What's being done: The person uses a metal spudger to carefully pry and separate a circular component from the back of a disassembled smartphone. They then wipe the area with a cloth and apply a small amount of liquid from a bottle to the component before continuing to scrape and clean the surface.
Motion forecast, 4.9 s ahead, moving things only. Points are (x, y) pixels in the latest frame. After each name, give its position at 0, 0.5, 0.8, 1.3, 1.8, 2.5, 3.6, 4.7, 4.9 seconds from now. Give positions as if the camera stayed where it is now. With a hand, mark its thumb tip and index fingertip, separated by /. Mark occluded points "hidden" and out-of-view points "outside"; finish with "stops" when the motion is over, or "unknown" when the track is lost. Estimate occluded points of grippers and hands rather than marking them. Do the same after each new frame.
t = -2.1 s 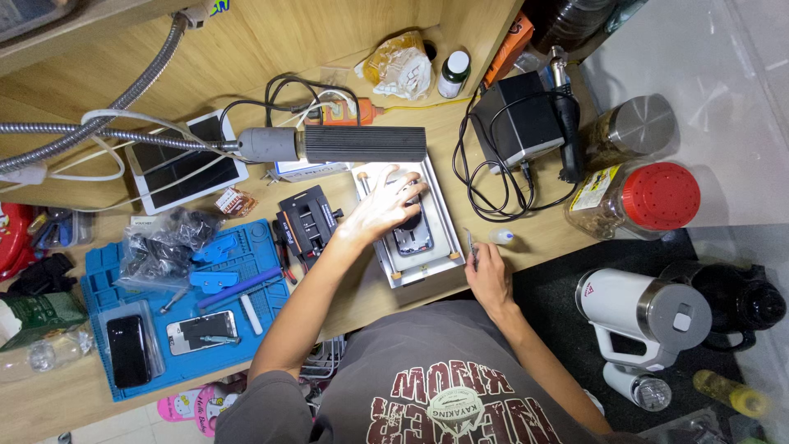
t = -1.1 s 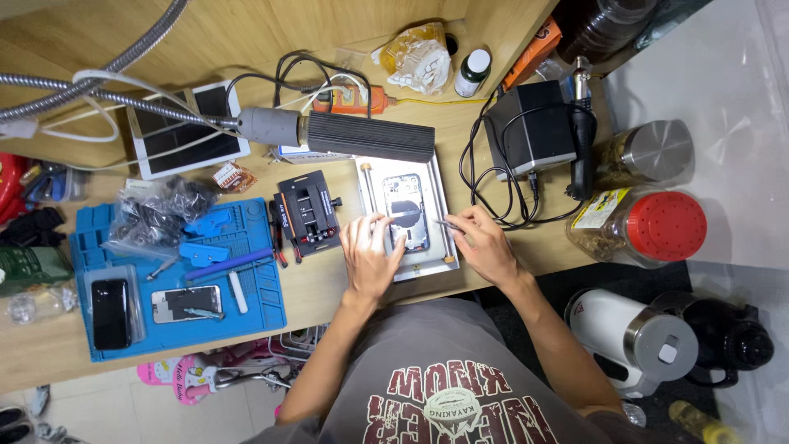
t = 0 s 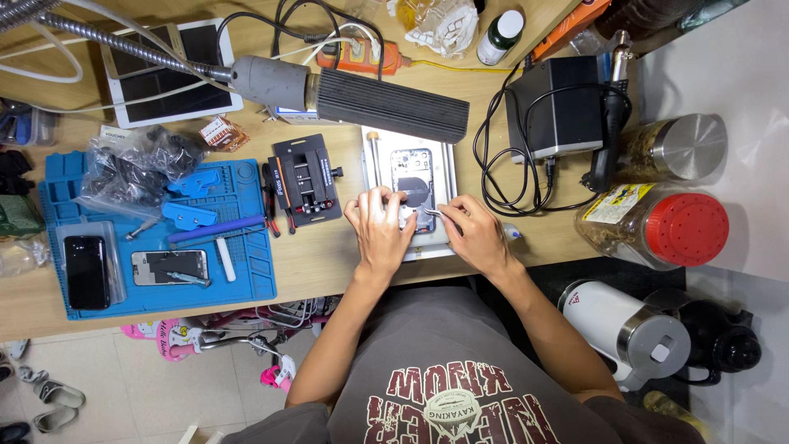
disassembled smartphone body: (414, 190) (413, 192) (414, 192) (412, 189) (413, 185) (411, 190) (415, 194) (416, 204) (416, 206)
metal spudger blade tool: (438, 215) (436, 214) (438, 215) (423, 219) (416, 219) (458, 196) (445, 210) (461, 214) (465, 212)
left hand: (415, 217)/(405, 197) (415, 217)/(403, 199) (414, 218)/(402, 198) (401, 219)/(389, 205) (402, 214)/(388, 200) (401, 213)/(400, 196) (416, 199)/(416, 178) (431, 185)/(428, 166) (432, 185)/(426, 176)
right hand: (443, 219)/(441, 206) (443, 220)/(440, 208) (444, 220)/(441, 207) (429, 226)/(426, 212) (422, 224)/(419, 211) (449, 195)/(451, 179) (444, 218)/(445, 202) (453, 211)/(456, 196) (456, 208)/(459, 195)

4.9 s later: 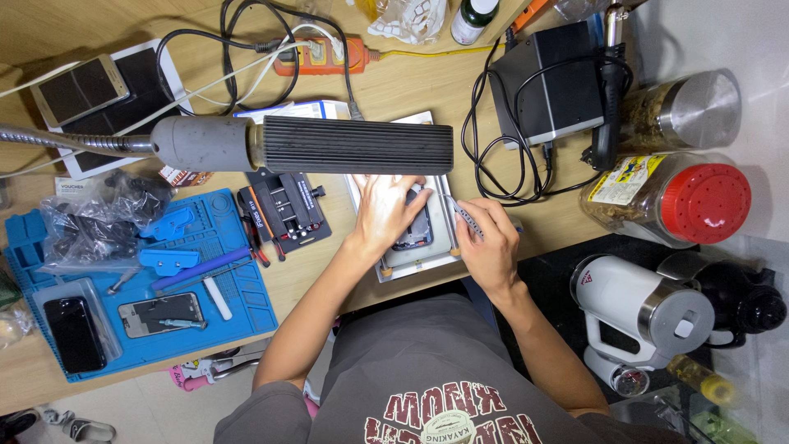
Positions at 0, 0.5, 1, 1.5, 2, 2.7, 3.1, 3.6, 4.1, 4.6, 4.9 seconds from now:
disassembled smartphone body: (414, 216) (418, 213) (423, 210) (426, 198) (425, 202) (419, 225) (420, 229) (421, 229) (404, 169) (398, 169) (397, 168)
metal spudger blade tool: (467, 220) (458, 214) (447, 208) (451, 208) (452, 210) (453, 200) (464, 208) (458, 197) stops
left hand: (429, 191)/(421, 181) (419, 195)/(416, 193) (420, 201)/(416, 196) (423, 200)/(416, 190) (413, 206)/(414, 190) (417, 217)/(417, 201) (421, 211)/(414, 198) (418, 213)/(412, 201) (414, 222)/(409, 206) (414, 228)/(415, 216) (412, 228)/(413, 216)
right hand: (458, 216)/(459, 201) (453, 216)/(454, 202) (448, 223)/(443, 202) (447, 223)/(444, 200) (449, 222)/(445, 201) (453, 211)/(452, 196) (455, 208)/(455, 190) (451, 208)/(445, 191) (444, 206)/(441, 196) stops

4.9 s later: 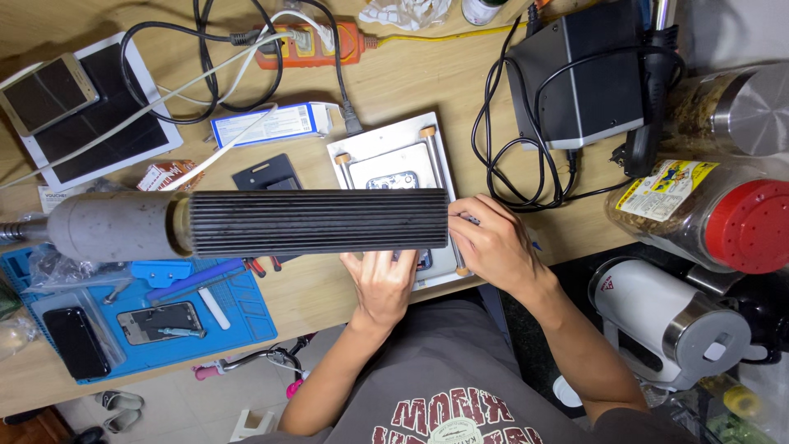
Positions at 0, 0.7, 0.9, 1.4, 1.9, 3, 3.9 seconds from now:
disassembled smartphone body: (397, 181) (397, 181) (397, 180) (399, 181) (399, 181) (420, 249) (420, 240)
metal spudger blade tool: (467, 218) (464, 221) (467, 218) (468, 220) hidden (455, 224) (445, 227)
left hand: (415, 248)/(415, 236) (411, 249)/(409, 242) (412, 252)/(409, 249) (411, 249)/(397, 233) (423, 243)/(406, 220) (415, 242)/(422, 221) (414, 229)/(412, 220)
right hand: (454, 229)/(445, 221) (460, 233)/(456, 228) (461, 226)/(463, 227) (463, 230)/(457, 227) (463, 228)/(454, 220) (462, 230)/(456, 215) (458, 235)/(455, 222)

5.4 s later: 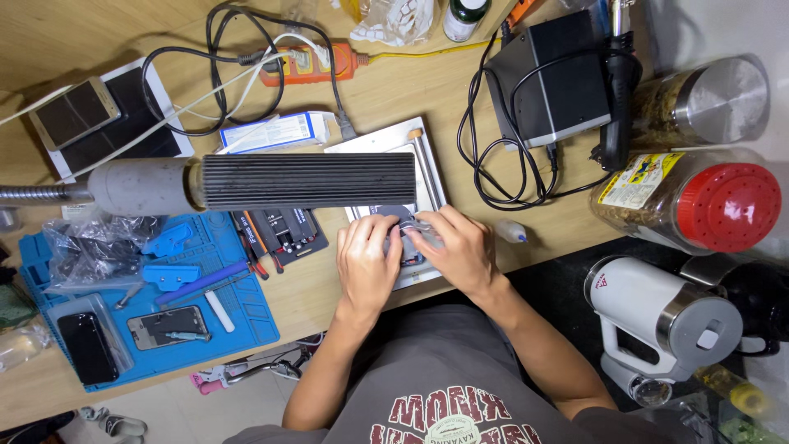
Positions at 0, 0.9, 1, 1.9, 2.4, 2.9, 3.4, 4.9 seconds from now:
metal spudger blade tool: (422, 228) (440, 223) (442, 222) (444, 209) (441, 207) (441, 203) (444, 210) (472, 222)
left hand: (397, 230)/(395, 219) (411, 227)/(409, 213) (411, 225)/(412, 208) (409, 219)/(405, 207) (417, 226)/(415, 214) (415, 230)/(415, 213) (417, 232)/(416, 216) (443, 249)/(375, 224)
right hand: (410, 232)/(420, 219) (425, 214)/(432, 219) (426, 213)/(433, 218) (428, 208)/(435, 196) (423, 204)/(428, 199) (422, 200)/(427, 193) (426, 205)/(429, 197) (468, 227)/(467, 212)

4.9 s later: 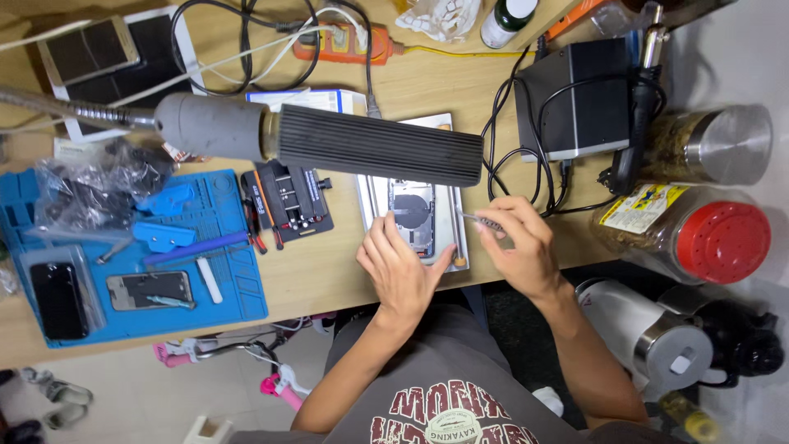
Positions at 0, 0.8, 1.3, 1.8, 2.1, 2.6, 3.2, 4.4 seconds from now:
metal spudger blade tool: (485, 222) (473, 216) (470, 220) (467, 214) (467, 212) (459, 217) (454, 220) (450, 222)
left hand: (448, 246)/(386, 212) (415, 250)/(407, 198) (417, 249)/(403, 198) (418, 250)/(404, 200) (416, 251)/(404, 202) (416, 251)/(404, 202) (414, 250)/(403, 194) (419, 253)/(393, 188)
right hand: (479, 227)/(481, 211) (466, 228)/(455, 215) (473, 233)/(455, 221) (483, 230)/(449, 219) (486, 223)/(451, 214) (479, 227)/(442, 219) stops

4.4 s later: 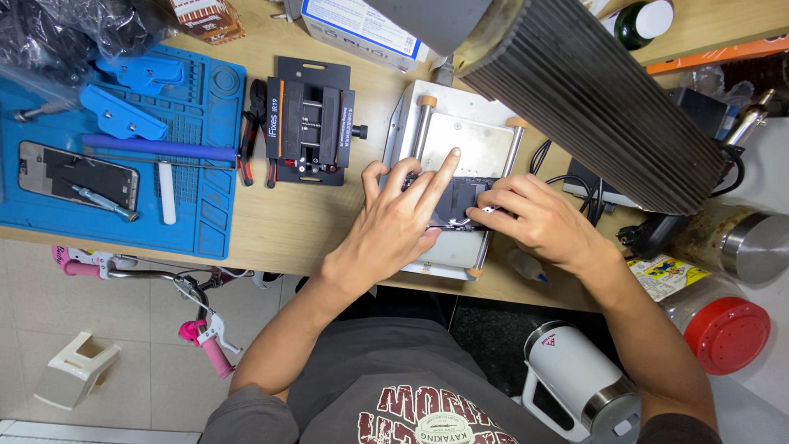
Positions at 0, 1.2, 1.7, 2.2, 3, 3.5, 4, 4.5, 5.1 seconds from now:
metal spudger blade tool: (483, 212) (476, 216) (475, 217) (476, 219) stops
left hand: (436, 234)/(451, 154) (437, 238)/(440, 179) (436, 239)/(440, 180) (438, 241)/(440, 183) (438, 241)/(440, 181) (439, 240)/(441, 181) (439, 240)/(440, 181) (437, 235)/(442, 182) (435, 232)/(443, 171)
right hand: (501, 225)/(473, 208) (496, 231)/(474, 209) (498, 232)/(474, 211) (500, 234)/(476, 212) (506, 230)/(477, 211) (504, 234)/(478, 213) (497, 237)/(478, 217) (485, 234)/(477, 215) (484, 235)/(479, 217)

